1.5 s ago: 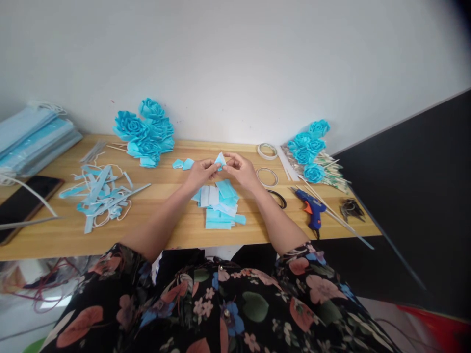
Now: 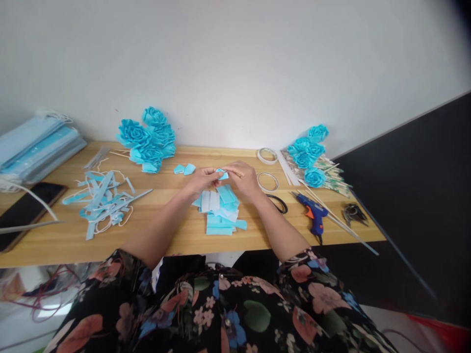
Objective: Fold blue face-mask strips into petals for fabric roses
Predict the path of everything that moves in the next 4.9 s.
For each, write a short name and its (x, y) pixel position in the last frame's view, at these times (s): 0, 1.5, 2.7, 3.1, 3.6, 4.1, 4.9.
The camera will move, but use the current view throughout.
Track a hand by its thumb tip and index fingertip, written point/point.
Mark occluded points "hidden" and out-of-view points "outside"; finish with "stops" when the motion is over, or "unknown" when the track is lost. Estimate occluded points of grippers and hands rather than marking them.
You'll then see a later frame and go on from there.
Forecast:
left hand: (226, 173)/(220, 178) (225, 171)/(218, 177) (222, 171)/(217, 175) (218, 169)/(215, 173) (218, 169)/(216, 174) (218, 169)/(216, 174) (226, 182)/(223, 186)
right hand: (228, 170)/(219, 171) (224, 170)/(225, 172) (243, 153)/(239, 158) (258, 180)/(255, 181) (254, 194)/(254, 193) (255, 193)/(255, 194) (252, 178)/(248, 178)

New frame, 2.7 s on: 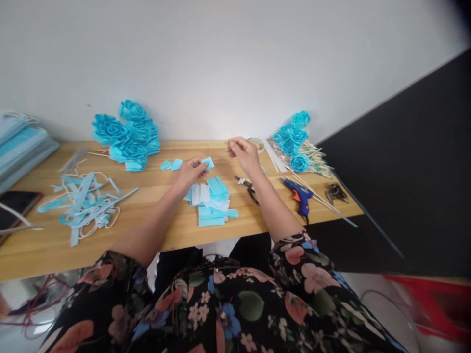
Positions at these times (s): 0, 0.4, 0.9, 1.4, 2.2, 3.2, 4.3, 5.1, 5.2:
folded blue mask petal: (208, 163) (205, 161) (206, 161) (206, 161) (215, 174) (201, 176) (199, 174) stops
left hand: (210, 163)/(205, 168) (206, 161)/(203, 166) (206, 162)/(204, 167) (206, 162)/(204, 167) (215, 174)/(211, 178) (202, 176)/(198, 181) (199, 172)/(197, 176) stops
right hand: (229, 143)/(226, 149) (246, 170)/(244, 171) (244, 184)/(244, 183) (245, 183)/(245, 184) (239, 167)/(235, 167) (209, 172)/(202, 174) (209, 173)/(200, 175) stops

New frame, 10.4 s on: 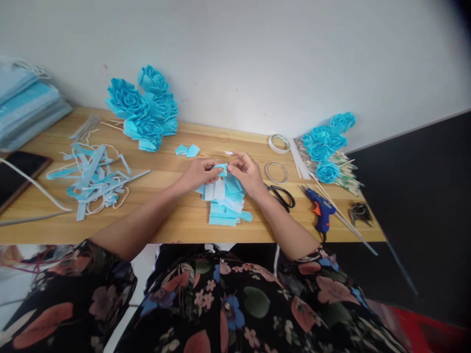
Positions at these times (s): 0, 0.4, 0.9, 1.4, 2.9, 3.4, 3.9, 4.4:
right hand: (227, 166)/(228, 154) (226, 167)/(226, 156) (226, 168)/(225, 156) (225, 171)/(225, 154) (225, 168)/(225, 156) (226, 168)/(226, 154) (225, 168)/(226, 154) (227, 169)/(229, 171)

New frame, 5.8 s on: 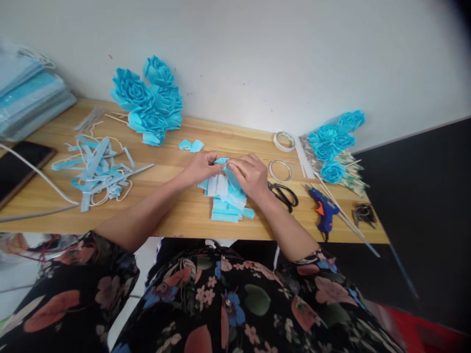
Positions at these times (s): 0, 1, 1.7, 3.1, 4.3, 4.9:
folded blue mask petal: (222, 163) (229, 159) (231, 160) (227, 158) (231, 163) (229, 171)
right hand: (230, 165)/(225, 165) (234, 165)/(233, 147) (232, 166)/(231, 147) (255, 148)/(252, 136) (293, 136)/(286, 128) (285, 180)/(281, 180)

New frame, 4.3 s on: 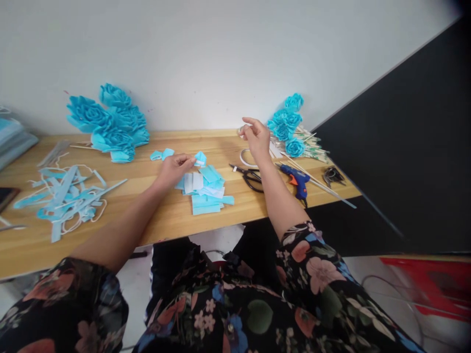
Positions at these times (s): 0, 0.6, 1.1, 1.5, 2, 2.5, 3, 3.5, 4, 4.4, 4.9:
thin white tape roll: (248, 158) (249, 158) (211, 158) (198, 146) (194, 142) (194, 142) (193, 139) (195, 140) (198, 141) (193, 141) (215, 147)
black scissors: (250, 176) (250, 176) (250, 176) (249, 177) (259, 158) (222, 169) (214, 174) (211, 171) (212, 169) (234, 172) (258, 179)
left hand: (196, 159)/(195, 167) (197, 161)/(198, 163) (206, 169)/(210, 170) (189, 154)/(191, 162) (185, 147)/(184, 162) (182, 144)/(192, 161) (179, 144)/(191, 159) (182, 146)/(195, 158) (185, 151)/(194, 160) (188, 150)/(192, 159) (213, 153)/(212, 157)
right hand: (245, 122)/(240, 118) (255, 164)/(253, 165) (215, 161)/(212, 162) (251, 178)/(250, 172) (255, 161)/(255, 147) (225, 169)/(209, 170) (218, 167)/(200, 184) (205, 166)/(196, 181) (205, 166)/(195, 179) (225, 177)/(213, 173) (252, 174)/(246, 177)

